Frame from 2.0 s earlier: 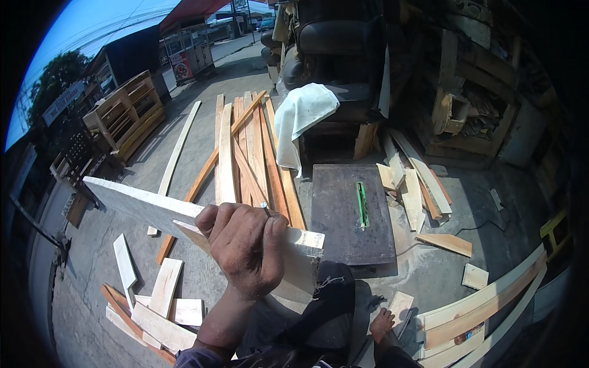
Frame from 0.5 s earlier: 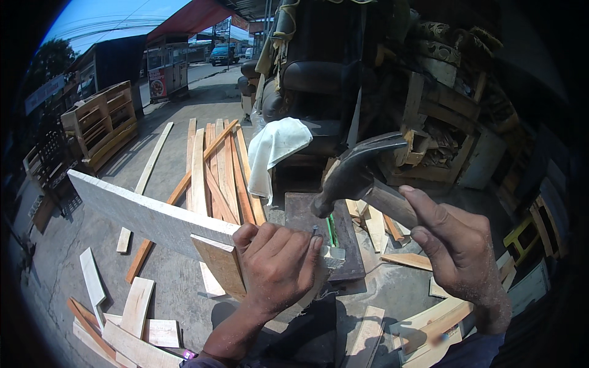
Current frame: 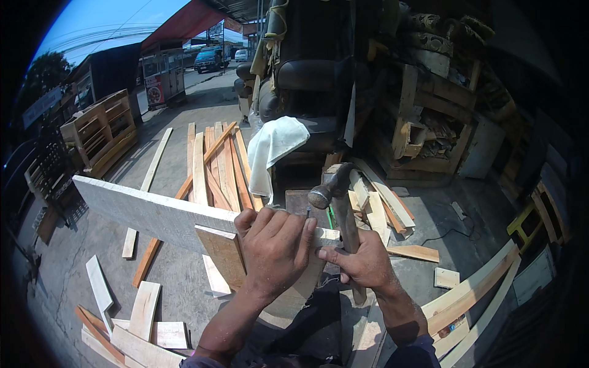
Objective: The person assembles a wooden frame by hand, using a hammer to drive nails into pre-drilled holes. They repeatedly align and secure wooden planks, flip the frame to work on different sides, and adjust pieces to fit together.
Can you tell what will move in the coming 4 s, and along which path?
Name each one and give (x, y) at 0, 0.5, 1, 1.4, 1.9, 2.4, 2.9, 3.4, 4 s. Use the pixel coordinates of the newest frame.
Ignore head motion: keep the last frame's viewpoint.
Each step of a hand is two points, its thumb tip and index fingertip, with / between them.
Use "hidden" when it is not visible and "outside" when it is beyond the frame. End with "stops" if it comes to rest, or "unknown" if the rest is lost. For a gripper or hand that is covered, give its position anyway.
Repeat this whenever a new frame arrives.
wooden plank frame: (221, 235) (227, 233) (234, 233) (231, 226) (229, 225) (228, 219) (244, 219) (265, 212) (321, 217)
claw hammer: (342, 216) (346, 208) (377, 149) (359, 185) (442, 103) (406, 142) (416, 169) (366, 312) (364, 324)
left hand: (309, 224)/(300, 224) (261, 236)/(256, 213) (262, 235)/(258, 211) (260, 231)/(256, 207) (256, 232)/(253, 208) (257, 227)/(254, 205) (267, 230)/(266, 207) (298, 217)/(296, 193) (347, 229)/(344, 201)
right hand: (318, 253)/(326, 251) (329, 247)/(331, 239) (402, 219)/(402, 177) (397, 197)/(399, 160) (437, 151)/(437, 140) (394, 181)/(395, 159) (401, 206)/(410, 195) (363, 312)/(371, 310) (392, 221)/(398, 203)

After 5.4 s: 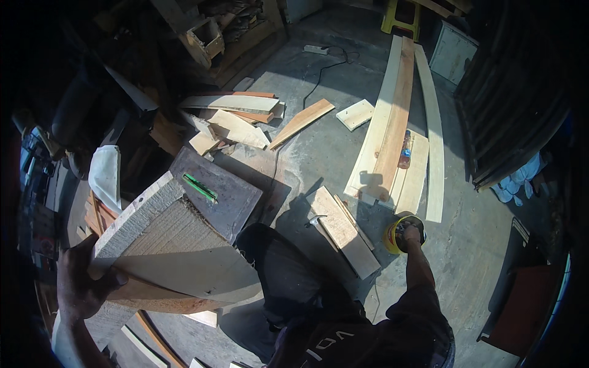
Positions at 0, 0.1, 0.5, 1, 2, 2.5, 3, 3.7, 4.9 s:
wooden plank frame: (161, 258) (115, 276) (92, 319) (86, 344) hidden hidden hidden hidden hidden
claw hammer: (322, 230) (322, 230) (322, 230) (322, 230) (322, 230) (322, 230) (333, 158) (178, 72) (198, 132)
left hand: (128, 279)/(105, 250) (105, 288)/(89, 258) (91, 318)/(73, 280) (89, 340)/(72, 306) unknown
right hand: (403, 229)/(406, 227) (397, 233)/(401, 230) (383, 248)/(386, 245) (390, 259)/(393, 261) (170, 352)/(166, 342) (321, 307)/(332, 299) (257, 303)/(267, 276) unknown

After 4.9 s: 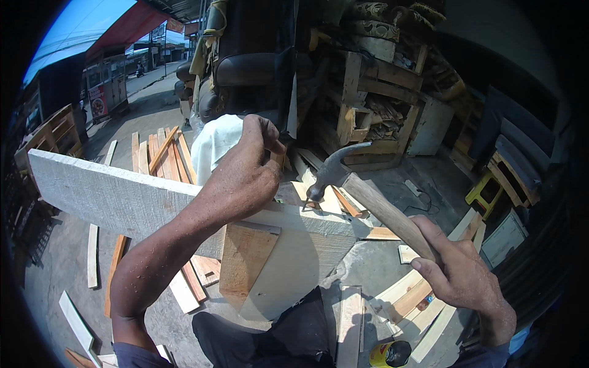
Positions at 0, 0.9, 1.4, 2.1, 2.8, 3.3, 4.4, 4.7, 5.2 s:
wooden plank frame: (241, 235) (206, 238) (193, 240) (193, 239) (174, 248) (188, 236) (213, 247) (219, 245) (234, 248)
claw hammer: (364, 195) (524, 105) (348, 207) (373, 195) (317, 176) (367, 328) (225, 203) (221, 200) (233, 206)
left hand: (258, 167)/(271, 139) (242, 174)/(247, 145) (237, 173)/(236, 152) (242, 177)/(240, 155) (152, 283)/(144, 277) (208, 280)/(207, 246) (234, 273)/(227, 245) (247, 271)/(236, 248) (262, 265)/(247, 245)
right hand: (432, 249)/(432, 197) (455, 224)/(471, 181) (387, 277)/(397, 224) (387, 281)/(398, 244) (307, 264)/(322, 245) (310, 320)/(320, 311) (267, 249)/(272, 210) (268, 244)/(278, 212) (298, 241)/(292, 215)

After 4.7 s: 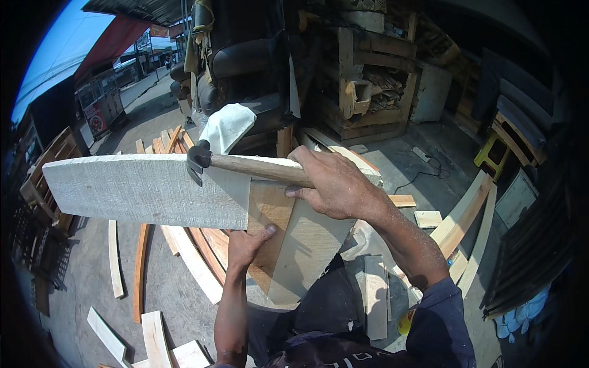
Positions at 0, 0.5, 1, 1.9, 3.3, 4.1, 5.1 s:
wooden plank frame: (247, 207) (261, 208) (259, 221) (356, 215) (321, 198) (279, 206) (300, 192)
claw hammer: (244, 166) (258, 169) (256, 185) (395, 284) hidden hidden hidden
steel nail: hidden hidden hidden hidden (436, 179) (304, 157) (312, 144)
left hand: (276, 229)/(261, 212) (290, 220)/(272, 208) (282, 249)/(262, 249) (340, 193)/(319, 158) (331, 172)/(303, 144) (305, 163)/(289, 158) (321, 160)/(305, 156)
right hand: (294, 196)/(299, 167) (321, 191)/(312, 168) (313, 212)/(310, 178) (395, 297)/(398, 298) (416, 185)/(408, 171) (310, 146)/(302, 143) (365, 313)/(370, 313)

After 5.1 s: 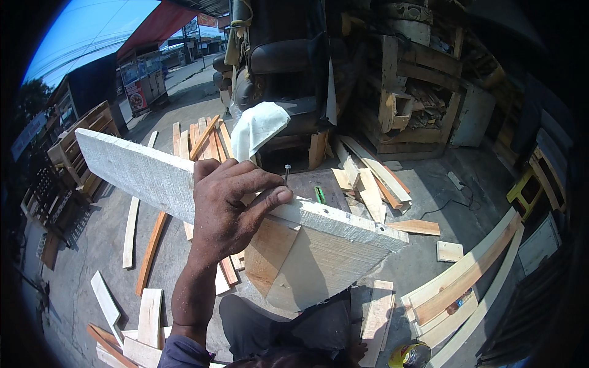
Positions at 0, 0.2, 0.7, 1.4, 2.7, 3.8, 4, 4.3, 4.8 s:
wooden plank frame: (262, 230) (258, 228) (227, 227) (188, 231) (199, 234) (205, 236) (214, 241) (221, 249) (237, 225)
claw hammer: hidden hidden (468, 204) (251, 131) (266, 162) (290, 217) (307, 224) (320, 229) (348, 226)
steel nail: (286, 175) (284, 175) (242, 175) (193, 183) (226, 244) stops
left hand: (292, 197)/(279, 187) (291, 197)/(279, 187) (258, 197)/(251, 186) (220, 206)/(214, 193) (250, 246)/(225, 199) (212, 255)/(161, 238) (185, 255)/(176, 229) (244, 270)/(229, 206) (258, 253)/(248, 203)
right hand: (353, 344)/(358, 345) (359, 341)/(363, 340) (443, 261)/(468, 223) (288, 224)/(314, 117) (262, 209)/(288, 201) (278, 295)/(310, 269) (293, 301)/(326, 269) (303, 307)/(336, 265) (317, 286)/(342, 253)

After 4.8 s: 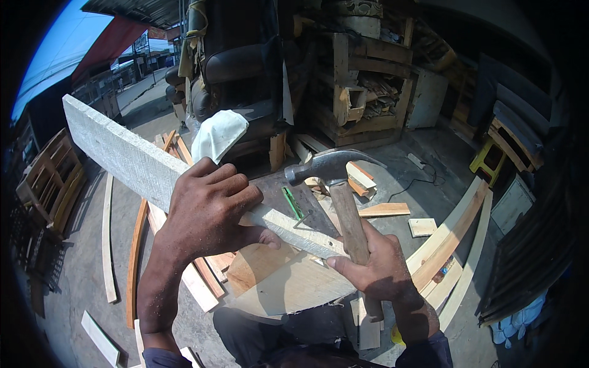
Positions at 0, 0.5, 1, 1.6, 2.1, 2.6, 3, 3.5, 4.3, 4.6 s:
wooden plank frame: (244, 225) (268, 227) (278, 223) (229, 253) (216, 230) (217, 243) (213, 251) (233, 256) (240, 242) (233, 239)
claw hammer: (345, 207) (388, 227) (393, 231) (353, 240) (333, 230) (336, 243) (443, 300) (434, 295) (370, 267) (353, 246)
left hand: (270, 247)/(253, 202) (258, 265)/(257, 236) (257, 229)/(263, 212) (204, 263)/(204, 238) (194, 240)/(198, 221) (194, 252)/(202, 232) (184, 265)/(198, 240) (199, 263)/(211, 240) (206, 240)/(219, 231) (207, 239)/(217, 234)
right hand: (331, 265)/(343, 233) (366, 271)/(377, 247) (371, 279)/(382, 255) (332, 297)/(347, 264) (311, 289)/(326, 258) (313, 303)/(334, 276) (408, 344)/(408, 321) (411, 327)/(414, 317) (375, 292)/(388, 285) (336, 291)/(351, 276)

